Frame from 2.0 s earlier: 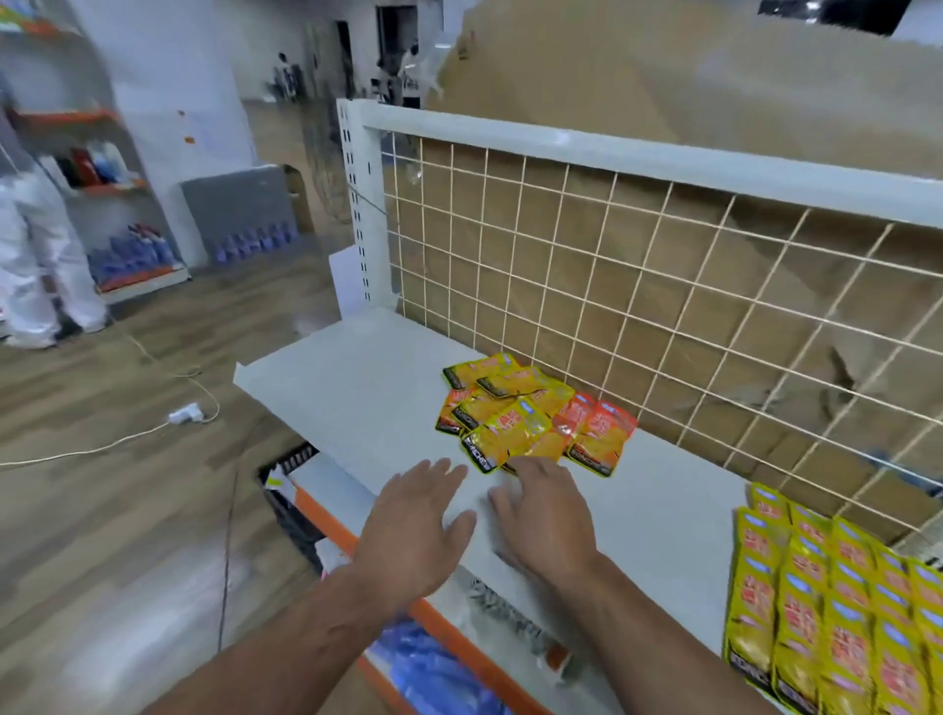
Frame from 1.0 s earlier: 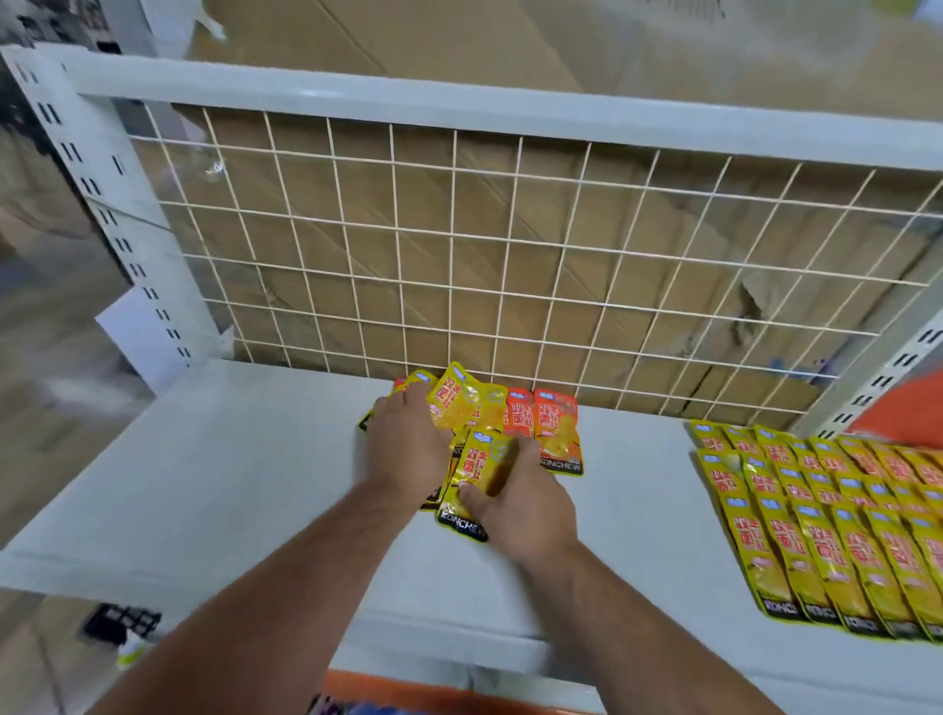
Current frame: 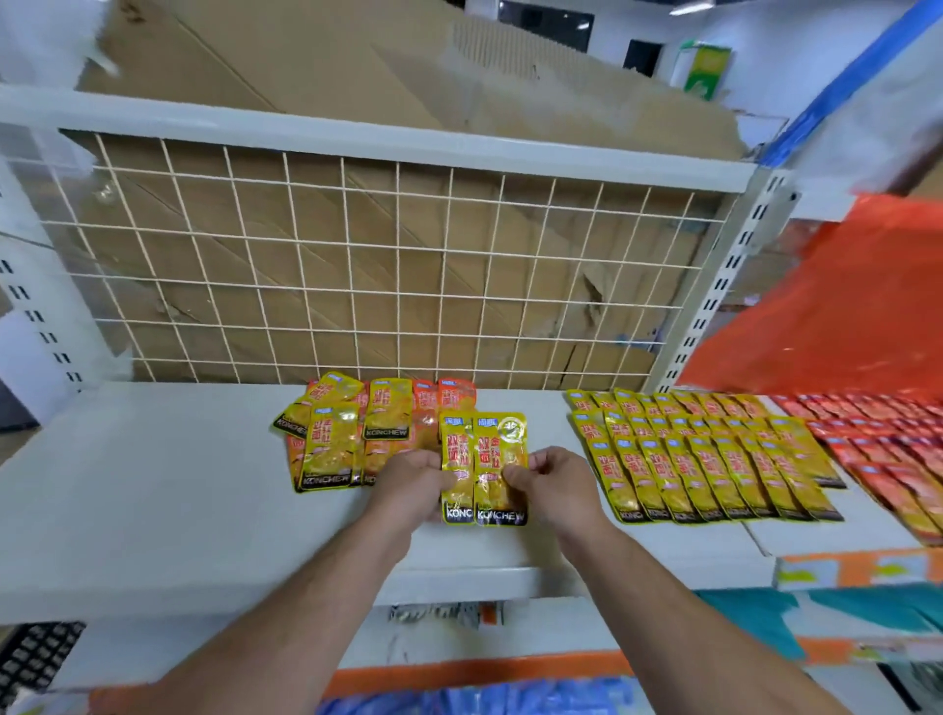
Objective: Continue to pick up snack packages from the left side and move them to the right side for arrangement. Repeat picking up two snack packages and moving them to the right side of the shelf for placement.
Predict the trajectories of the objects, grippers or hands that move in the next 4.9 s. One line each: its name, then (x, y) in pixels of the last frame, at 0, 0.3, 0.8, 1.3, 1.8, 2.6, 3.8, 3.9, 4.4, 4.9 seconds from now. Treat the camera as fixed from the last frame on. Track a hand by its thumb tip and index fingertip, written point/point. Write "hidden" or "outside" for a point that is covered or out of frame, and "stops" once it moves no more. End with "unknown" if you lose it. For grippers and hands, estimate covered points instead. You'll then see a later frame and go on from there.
yellow snack packet: (458, 467) (570, 485) (660, 488) (760, 494) (819, 487) (778, 480) (838, 489) stops
yellow snack packet: (501, 467) (629, 471) (735, 480) (843, 491) (918, 483) (843, 480) (642, 512) (640, 513) (642, 505) (645, 498)
left hand: (454, 483)/(444, 477) (576, 507)/(572, 500) (664, 504)/(672, 499) (766, 494)/(774, 484) (832, 494)/(842, 487) (808, 481)/(776, 458) (598, 520)/(560, 481) (600, 521)/(562, 482) (599, 531)/(554, 494) (458, 495)/(440, 475)
right hand: (506, 469)/(528, 473) (633, 480)/(666, 483) (736, 487)/(778, 490) (842, 492)/(889, 504) (918, 482)/outside (845, 474)/(864, 475) (653, 509)/(674, 520) (654, 511)/(673, 521) (639, 507)/(634, 489) (510, 482)/(501, 461)

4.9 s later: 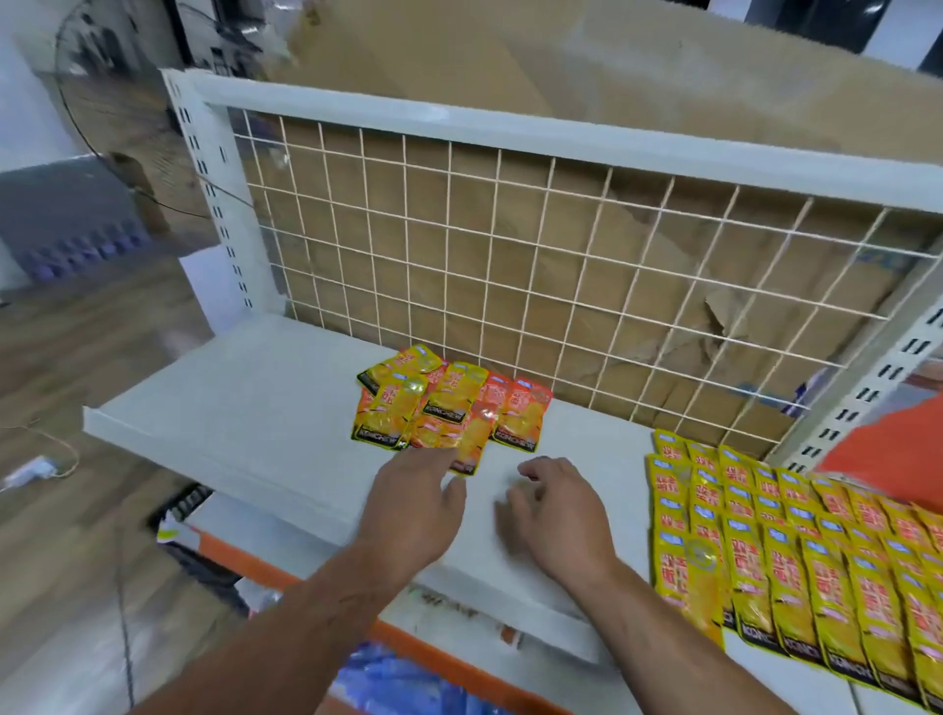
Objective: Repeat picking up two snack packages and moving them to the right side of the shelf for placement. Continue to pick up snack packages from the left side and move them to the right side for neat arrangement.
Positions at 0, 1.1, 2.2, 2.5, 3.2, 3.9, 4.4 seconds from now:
yellow snack packet: (390, 408) (381, 387) (549, 516) (687, 578) (732, 611) (708, 598) (708, 598)
yellow snack packet: (455, 391) (445, 363) (590, 521) (778, 599) (824, 624) (758, 616) (762, 618)
left hand: (460, 484)/(456, 460) (371, 401)/(361, 385) (551, 531)/(556, 505) (673, 596)/(672, 572) (698, 613)/(704, 590) (685, 601)/(669, 578) (596, 585)/(568, 531)
right hand: (518, 491)/(521, 468) (442, 386)/(462, 381) (600, 529)/(629, 551) (788, 603)/(823, 621) (840, 630)/(883, 665) (812, 636)/(819, 644) (649, 587)/(642, 552)

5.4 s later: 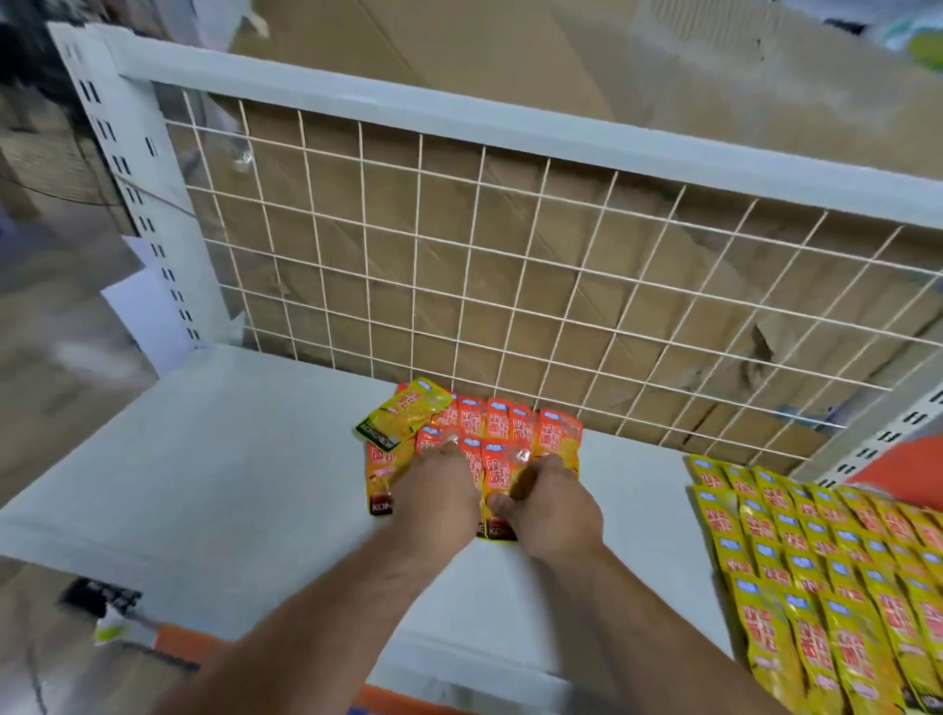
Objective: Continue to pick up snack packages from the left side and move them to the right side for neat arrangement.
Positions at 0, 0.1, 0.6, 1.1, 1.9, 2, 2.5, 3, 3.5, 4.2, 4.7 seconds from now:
red snack packet: (470, 464) (472, 465) (502, 485) (764, 646) outside outside outside outside outside outside outside
red snack packet: (502, 486) (504, 488) (553, 497) (809, 658) outside outside outside outside outside outside outside
left hand: (468, 484)/(449, 446) (468, 482)/(450, 442) (498, 471)/(492, 482) (781, 678)/(783, 665) outside outside outside outside outside outside outside
right hand: (491, 492)/(531, 470) (491, 492)/(531, 473) (562, 512)/(577, 519) (841, 690)/outside outside outside outside outside outside outside outside

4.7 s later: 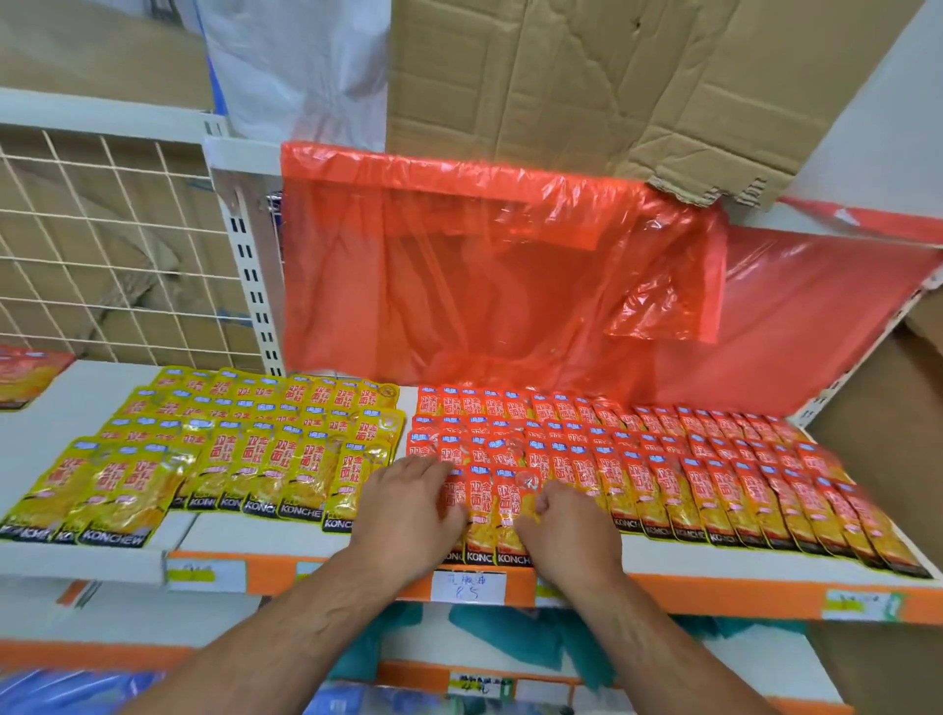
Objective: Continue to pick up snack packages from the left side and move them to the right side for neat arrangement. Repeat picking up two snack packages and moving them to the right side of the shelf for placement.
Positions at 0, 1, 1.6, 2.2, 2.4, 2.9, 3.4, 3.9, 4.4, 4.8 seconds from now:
red snack packet: (513, 516) (546, 498) (546, 498) (546, 498) (546, 498) (546, 498) (546, 498) (546, 498) (546, 498) hidden
red snack packet: (1, 379) (1, 379) (1, 379) outside (8, 386) outside outside outside (124, 683) (376, 592)
red snack packet: (32, 377) (32, 377) (32, 377) (16, 383) (31, 390) (30, 397) outside outside outside (417, 632)
left hand: (463, 503)/(452, 463) outside outside outside outside outside outside outside outside (346, 604)/(333, 597)
right hand: (522, 511)/(538, 512) outside/(30, 566) outside outside/(36, 374) outside/(53, 373) outside/(39, 378) outside outside outside (433, 625)/(449, 628)

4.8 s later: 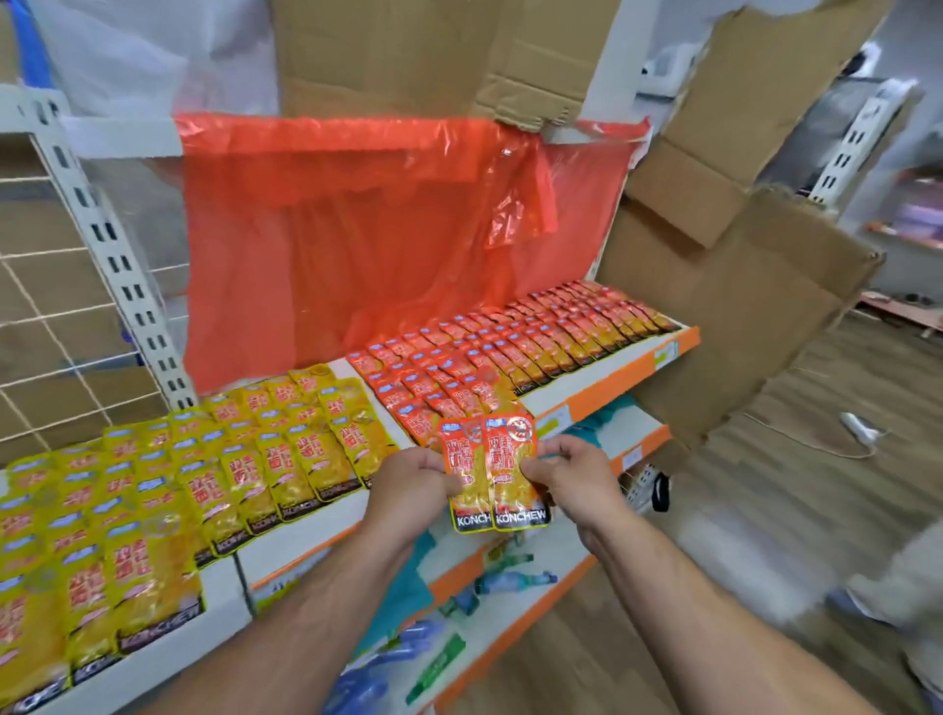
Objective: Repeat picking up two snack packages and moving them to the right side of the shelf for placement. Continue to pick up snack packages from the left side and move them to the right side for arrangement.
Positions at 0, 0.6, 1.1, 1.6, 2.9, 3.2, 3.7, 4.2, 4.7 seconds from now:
red snack packet: (467, 473) (499, 391) (511, 387) (514, 390) (507, 384) stops
red snack packet: (516, 470) (538, 387) (550, 371) (535, 373) stops
left hand: (464, 482)/(454, 483) (493, 392)/(487, 384) (515, 387)/(509, 380) (519, 379)/(498, 375) (461, 447)/(418, 438) (308, 564)/(253, 555) outside outside outside
right hand: (521, 461)/(532, 456) (543, 378)/(551, 374) (558, 357)/(563, 348) (548, 357)/(548, 350) (477, 431)/(453, 403) (349, 537)/(329, 499) outside outside outside

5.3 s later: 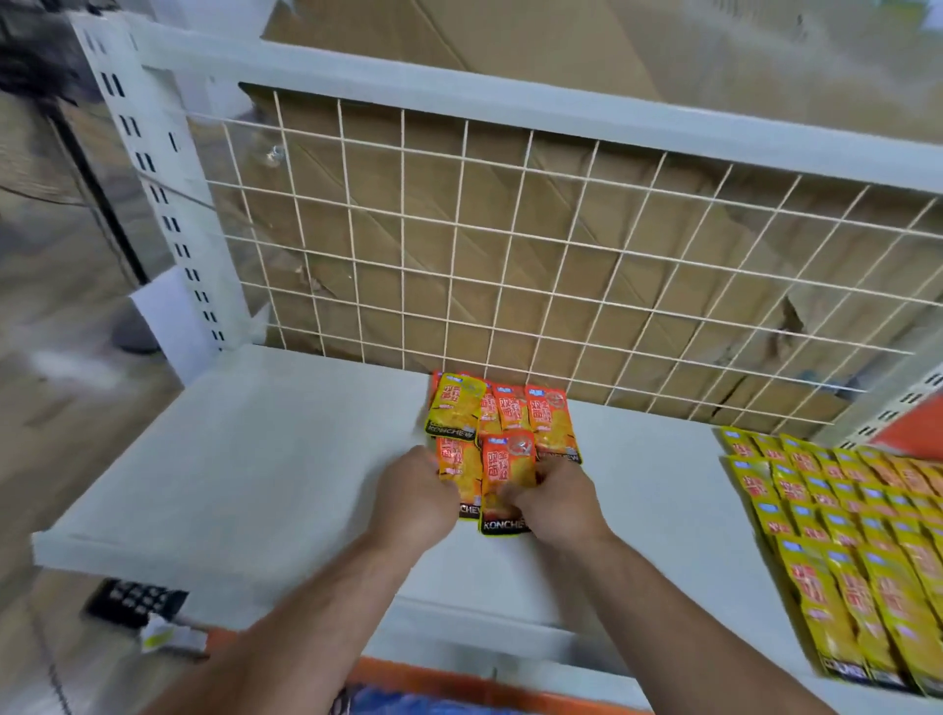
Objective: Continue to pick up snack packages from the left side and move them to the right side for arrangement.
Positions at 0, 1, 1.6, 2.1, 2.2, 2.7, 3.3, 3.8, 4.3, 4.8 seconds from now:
red snack packet: (460, 475) outside outside outside outside outside outside outside outside outside
red snack packet: (507, 481) outside outside outside outside outside outside outside outside outside
left hand: (443, 478)/(443, 477) outside outside outside outside outside outside outside outside outside
right hand: (500, 489)/(511, 485) outside outside outside outside outside outside outside outside outside

